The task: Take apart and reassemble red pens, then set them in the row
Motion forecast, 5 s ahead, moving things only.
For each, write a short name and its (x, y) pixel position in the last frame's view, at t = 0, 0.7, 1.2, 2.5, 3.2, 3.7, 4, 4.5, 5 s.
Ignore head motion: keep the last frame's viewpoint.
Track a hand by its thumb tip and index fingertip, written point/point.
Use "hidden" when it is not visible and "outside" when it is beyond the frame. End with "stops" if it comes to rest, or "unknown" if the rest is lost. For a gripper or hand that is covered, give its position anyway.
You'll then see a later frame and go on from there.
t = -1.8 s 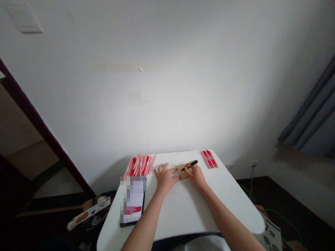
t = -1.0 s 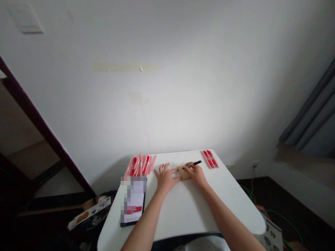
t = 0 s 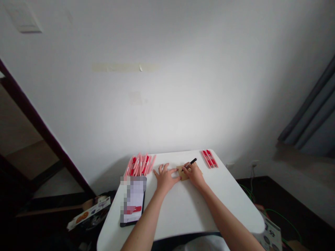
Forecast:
black pen: (189, 165) (191, 164) (195, 163) (197, 166) (196, 165) (194, 162) (195, 162) (201, 163) (202, 163)
brown paper card: (183, 173) (183, 172) (184, 172) (184, 172) (185, 172) (184, 168) (188, 166) (196, 167) (194, 166)
left hand: (180, 178)/(177, 170) (180, 179)/(177, 170) (180, 179)/(177, 170) (180, 178)/(177, 170) (180, 178)/(177, 169) (177, 172)/(176, 165) (185, 169)/(185, 163) (195, 165)/(196, 161) (197, 164)/(195, 161)
right hand: (184, 167)/(184, 169) (185, 167)/(185, 168) (188, 164)/(188, 166) (206, 157)/(201, 168) (202, 157)/(197, 166) (192, 163)/(191, 159) (196, 163)/(194, 161) (203, 166)/(201, 166) (206, 169)/(204, 168)

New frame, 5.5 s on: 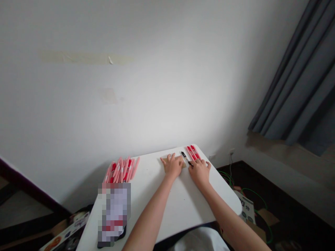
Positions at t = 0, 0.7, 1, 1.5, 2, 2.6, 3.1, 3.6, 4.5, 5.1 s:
brown paper card: (175, 162) (174, 162) (174, 162) (174, 162) (173, 163) (162, 163) (158, 159) stops
translucent red pen (barrel): (136, 167) (136, 167) (136, 167) (136, 167) (136, 167) (136, 167) (136, 167) (136, 166) (139, 167) (143, 165)
right hand: (192, 165)/(190, 164) (193, 160)/(190, 162) (193, 160)/(191, 161) (192, 160)/(191, 159) (183, 166)/(180, 164) (172, 166)/(170, 166) (170, 165)/(165, 161) (172, 166)/(167, 160) (176, 168)/(171, 165) (176, 167)/(171, 165)

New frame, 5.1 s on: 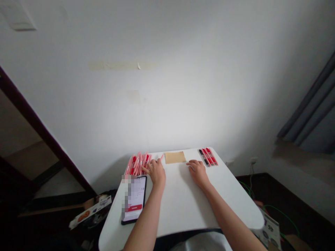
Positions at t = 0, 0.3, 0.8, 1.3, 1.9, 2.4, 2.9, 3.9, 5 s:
translucent red pen (barrel): (159, 160) (170, 162) (180, 167) (182, 164) stops
left hand: (158, 164)/(160, 161) (168, 164)/(170, 162) (178, 168)/(180, 166) (175, 167)/(176, 164) (174, 166)/(174, 164) stops

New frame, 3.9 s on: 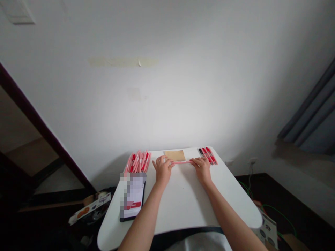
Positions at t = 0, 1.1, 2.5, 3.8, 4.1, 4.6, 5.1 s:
translucent red pen (barrel): (182, 162) (182, 163) (182, 163) (182, 163) (182, 163) (182, 163) (190, 161)

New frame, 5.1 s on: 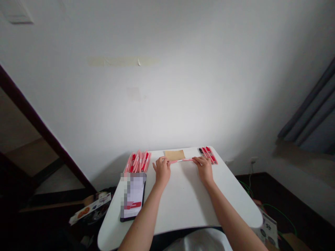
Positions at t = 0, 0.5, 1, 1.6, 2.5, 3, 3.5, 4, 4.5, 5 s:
translucent red pen (barrel): (191, 160) (193, 159) (193, 160) (192, 159) (187, 162) (183, 167) (182, 167) (182, 166) (186, 163) (186, 163)
red pen tip section with refill: (174, 161) (172, 159) (166, 159) (169, 160) stops
left hand: (169, 163)/(169, 162) (164, 162)/(164, 162) (163, 162)/(160, 162) (168, 165)/(165, 165) (172, 166)/(171, 163) (175, 169)/(176, 167) (176, 169)/(176, 167) (175, 168)/(176, 168) (174, 167)/(174, 167) (174, 167)/(173, 169)
right hand: (194, 159)/(192, 159) (196, 158)/(194, 158) (195, 159)/(193, 159) (195, 158)/(193, 159) (192, 161)/(189, 161) (189, 165)/(186, 163) (188, 165)/(184, 163) (188, 165)/(185, 163) (191, 161)/(189, 161) (191, 161)/(189, 161)

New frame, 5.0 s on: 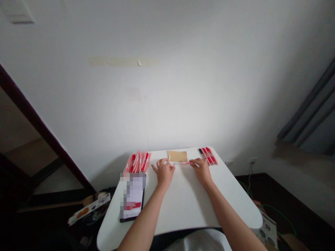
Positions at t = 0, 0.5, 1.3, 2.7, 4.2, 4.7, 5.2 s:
translucent red pen (barrel): (186, 163) (186, 163) (184, 165) (187, 162) (185, 171) (182, 170) (181, 170)
right hand: (191, 162)/(189, 162) (191, 162)/(189, 162) (190, 164)/(188, 163) (192, 161)/(190, 161) (188, 167)/(182, 166) (184, 169)/(179, 166) (183, 170)/(179, 165)

